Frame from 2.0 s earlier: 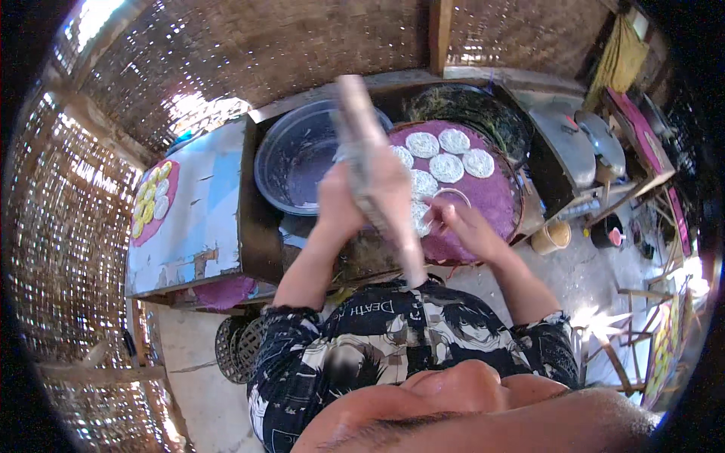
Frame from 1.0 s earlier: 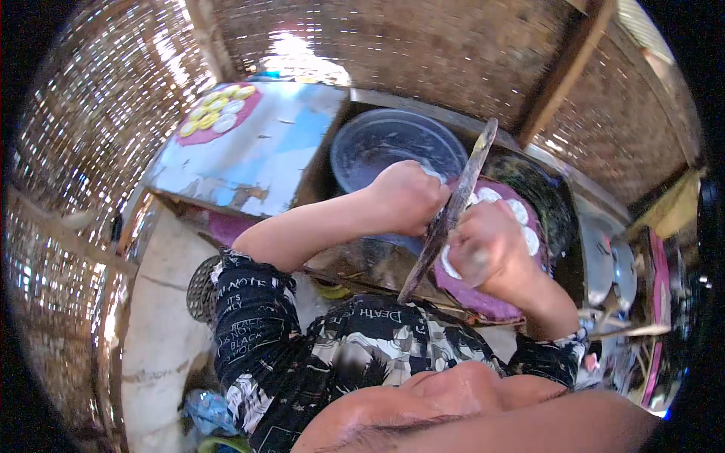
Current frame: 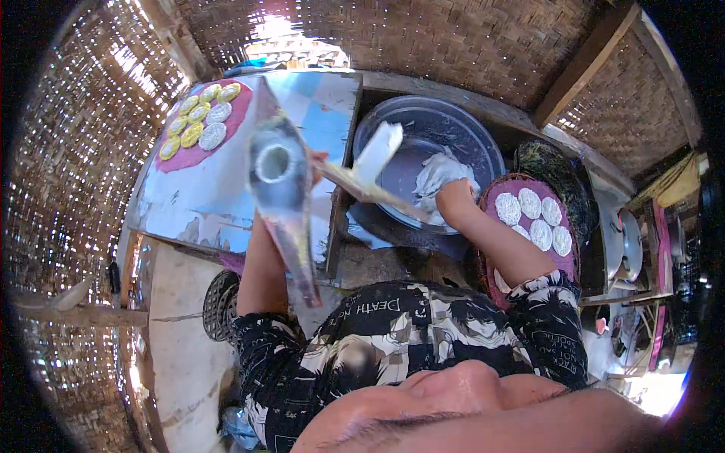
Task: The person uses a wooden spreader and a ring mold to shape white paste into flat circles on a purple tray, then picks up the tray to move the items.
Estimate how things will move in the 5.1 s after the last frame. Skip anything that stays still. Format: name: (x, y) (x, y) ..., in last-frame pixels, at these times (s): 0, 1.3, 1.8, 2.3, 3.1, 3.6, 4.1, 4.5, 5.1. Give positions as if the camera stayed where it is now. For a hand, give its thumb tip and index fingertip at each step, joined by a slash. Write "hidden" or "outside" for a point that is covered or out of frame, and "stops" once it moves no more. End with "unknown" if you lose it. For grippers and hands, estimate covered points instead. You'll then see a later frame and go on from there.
wooden dough press body with metal barrel: (275, 168) (314, 193) (397, 183) (414, 195) (418, 209) (398, 201) (367, 189) (367, 177) (409, 199)
wooden plunger with crossbar handle: (365, 181) (365, 209) hidden hidden (386, 268) (383, 262) (375, 240) (382, 234) (379, 251)
wooden spreader stick: hidden (464, 205) (489, 178) (470, 200) (485, 205) (507, 198) (499, 185) (477, 184) (457, 196)
left hand: (311, 160)/(317, 155) (347, 198)/(345, 188) (399, 190)/(397, 147) (423, 197)/(417, 169) (415, 210)/(411, 187) (394, 197)/(386, 176) (376, 193)/(372, 166) (391, 181)/(392, 164) (415, 200)/(405, 183)
right hand: (448, 207)/(451, 207) (494, 193)/(505, 193) (539, 214)/(519, 212) (537, 238)/(526, 226) (548, 244)/(549, 229) (568, 244)/(576, 234) (560, 230)/(571, 214) (531, 217)/(539, 200) (514, 228)/(505, 212)

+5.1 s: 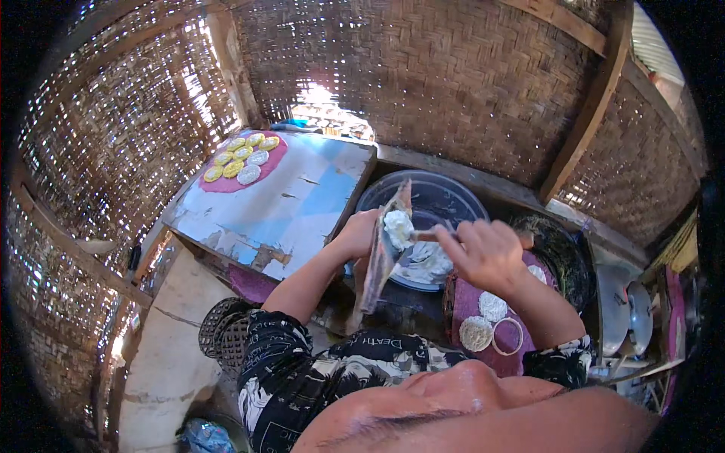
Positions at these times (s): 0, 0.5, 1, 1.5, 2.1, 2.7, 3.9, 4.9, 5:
wooden dough press body with metal barrel: (390, 238) (393, 204) (359, 200) (338, 205) (230, 231) (351, 181) (529, 320) (520, 344) (516, 341)
wooden plunger with crossbar handle: (360, 277) (409, 246) (382, 255) (368, 253) (278, 275) (413, 261) (567, 334) (552, 338) (548, 335)
wooden spreader stick: (428, 236) (411, 208) (410, 244) (404, 233) (430, 248) hidden (436, 265) stops
left hand: (393, 237)/(389, 225) (381, 187)/(392, 183) (378, 210)/(377, 194) (366, 214)/(364, 198) (237, 243)/(242, 231) (371, 177)/(392, 163) (522, 339)/(546, 313) (523, 246)/(540, 266) (517, 241)/(533, 260)
right hand: (462, 247)/(450, 231) (445, 237)/(447, 228) (451, 249)/(457, 241) (440, 246)/(446, 235) (451, 248)/(451, 245) (464, 246)/(392, 247) (556, 393)/(540, 357) (566, 365)/(528, 370) (559, 363)/(526, 367)

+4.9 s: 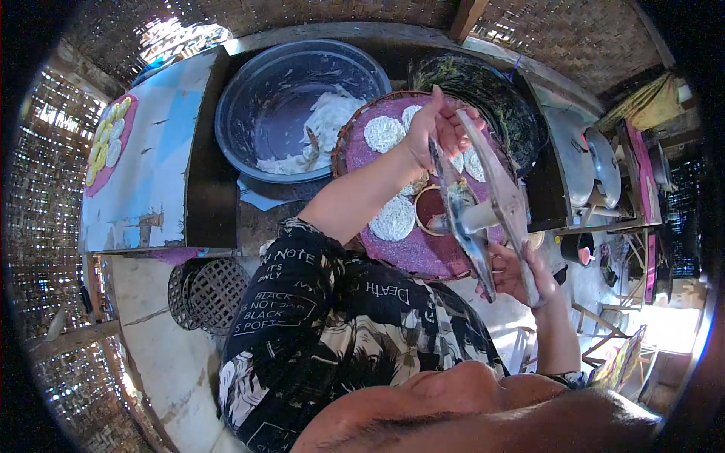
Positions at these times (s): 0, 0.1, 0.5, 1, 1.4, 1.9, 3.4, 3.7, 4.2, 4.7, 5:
wooden dough press body with metal barrel: (460, 217) (454, 214) (457, 190) (455, 211) (456, 201) (432, 150) (307, 155) (375, 146) (488, 194) (490, 198) (481, 179)
wooden plunger with crossbar handle: (504, 206) (497, 203) (488, 178) (485, 203) (481, 197) (460, 157) (262, 143) (385, 139) (522, 197) (514, 196) (499, 171)
thin ring mold: (435, 211) (435, 211) (435, 211) (435, 211) (435, 211) (435, 211) (463, 195) (469, 197) stops
left hand: (431, 87)/(464, 109) (420, 81)/(451, 103) (423, 64)/(449, 87) (420, 86)/(444, 114) (424, 85)/(439, 113) (443, 177)/(447, 153) (332, 137)/(344, 119) (407, 152)/(413, 129) (483, 55)/(530, 88) (462, 82)/(490, 99) (447, 64)/(474, 80)
right hand: (531, 244)/(483, 247) (522, 241)/(479, 243) (508, 223)/(488, 221) (502, 243)/(482, 233) (498, 245)/(487, 230) (490, 212)/(468, 191) (491, 201)/(495, 203) (499, 205)/(495, 195) (539, 226)/(491, 230) (534, 213)/(506, 242) (520, 195)/(505, 222)

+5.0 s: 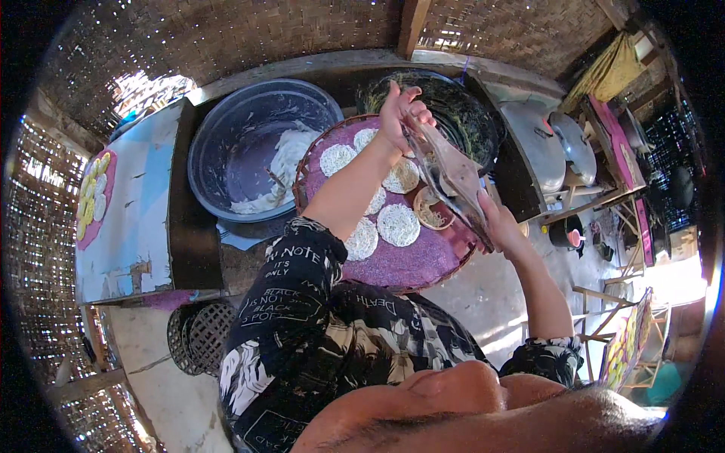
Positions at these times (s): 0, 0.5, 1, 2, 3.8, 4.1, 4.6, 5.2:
wooden dough press body with metal barrel: (442, 187) (454, 201) (452, 195) (325, 195) (258, 222) (345, 164) (397, 228) (189, 183)
wooden plunger with crossbar handle: (458, 176) (472, 196) (468, 191) (294, 172) (222, 213) (379, 167) (452, 271) (448, 169)
left hand: (389, 82)/(418, 93) (407, 101)/(429, 117) (404, 98)/(427, 119) (323, 168)/(338, 150) (277, 203)/(262, 201) (383, 184)/(377, 162) (366, 224)/(368, 209) (190, 192)/(191, 142)
right hand: (483, 193)/(475, 223) (494, 214)/(490, 244) (489, 214)/(486, 234) (436, 231)/(457, 197) (465, 246)/(468, 242) (467, 209)/(487, 160) (415, 254)/(431, 240) (657, 103)/(656, 64)

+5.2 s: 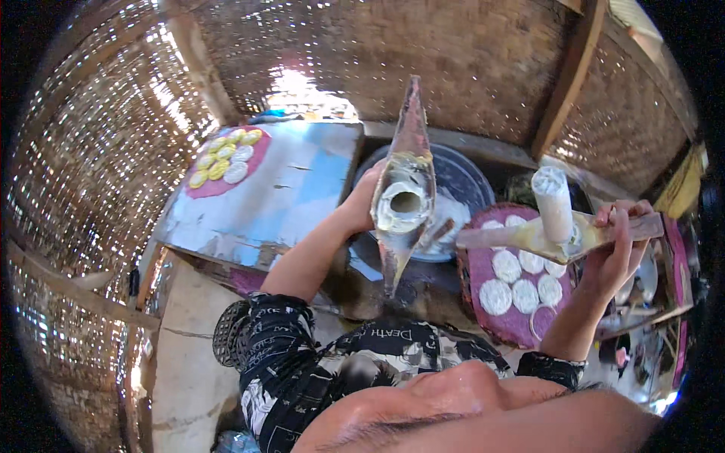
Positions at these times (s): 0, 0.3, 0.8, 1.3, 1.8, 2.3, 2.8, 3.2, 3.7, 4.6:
wooden dough press body with metal barrel: (404, 198) (340, 150) (271, 99) (351, 115) (354, 123) (407, 155) (452, 219) (499, 279) (503, 301) (458, 260)
wooden plunger with crossbar handle: (557, 234) (537, 194) (479, 184) (518, 197) (559, 202) (553, 215) (571, 252) (590, 323) (592, 332) (565, 295)
left hand: (408, 204)/(411, 173) (318, 126)/(338, 116) (244, 82)/(265, 72) (324, 81)/(360, 81) (343, 103)/(372, 118) (408, 135)/(455, 159) (464, 198)/(497, 229) (509, 257)/(531, 296) (521, 280)/(539, 314) (469, 239)/(497, 273)
right hand: (623, 219)/(634, 203) (612, 189)/(616, 181) (552, 161)/(563, 154) (590, 194)/(596, 189) (622, 237)/(615, 234) (610, 252)/(609, 255) (499, 272)/(524, 237) (527, 322)/(551, 293) (531, 347)/(555, 315) (498, 304)/(515, 280)

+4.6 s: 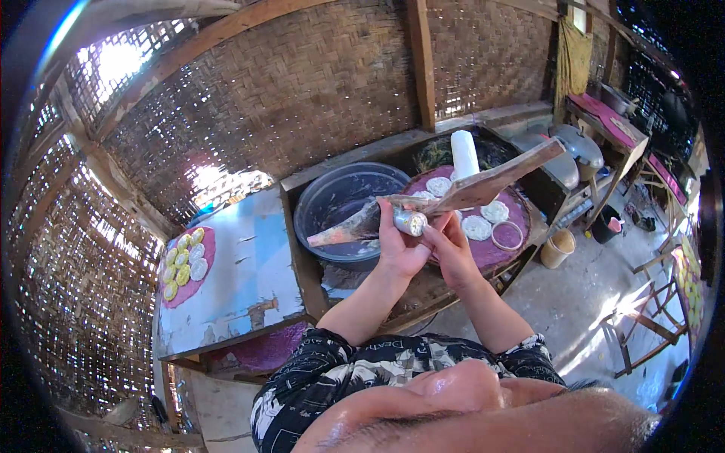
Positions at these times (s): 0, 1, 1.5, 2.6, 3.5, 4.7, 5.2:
wooden dough press body with metal barrel: (376, 217) (290, 205) (222, 215) (193, 230) (241, 204) (323, 214) (317, 217)
wooden plunger with crossbar handle: (473, 187) (367, 170) (292, 161) (249, 205) (270, 220) (318, 254) (306, 257)
wooden spreader stick: (373, 226) (373, 226) (373, 226) (385, 215) (405, 185) (337, 190) (341, 182)
left hand: (375, 199)/(409, 208) (288, 194)/(319, 192) (219, 196)/(244, 184) (202, 203)/(198, 193) (245, 202)/(244, 194) (327, 209)/(325, 186) (322, 217)/(310, 196)
right hand: (429, 228)/(432, 207) (333, 218)/(336, 191) (369, 258)/(363, 250) (401, 209)/(404, 209) (434, 194)/(437, 199) (377, 183)/(357, 172) (378, 179)/(364, 164)

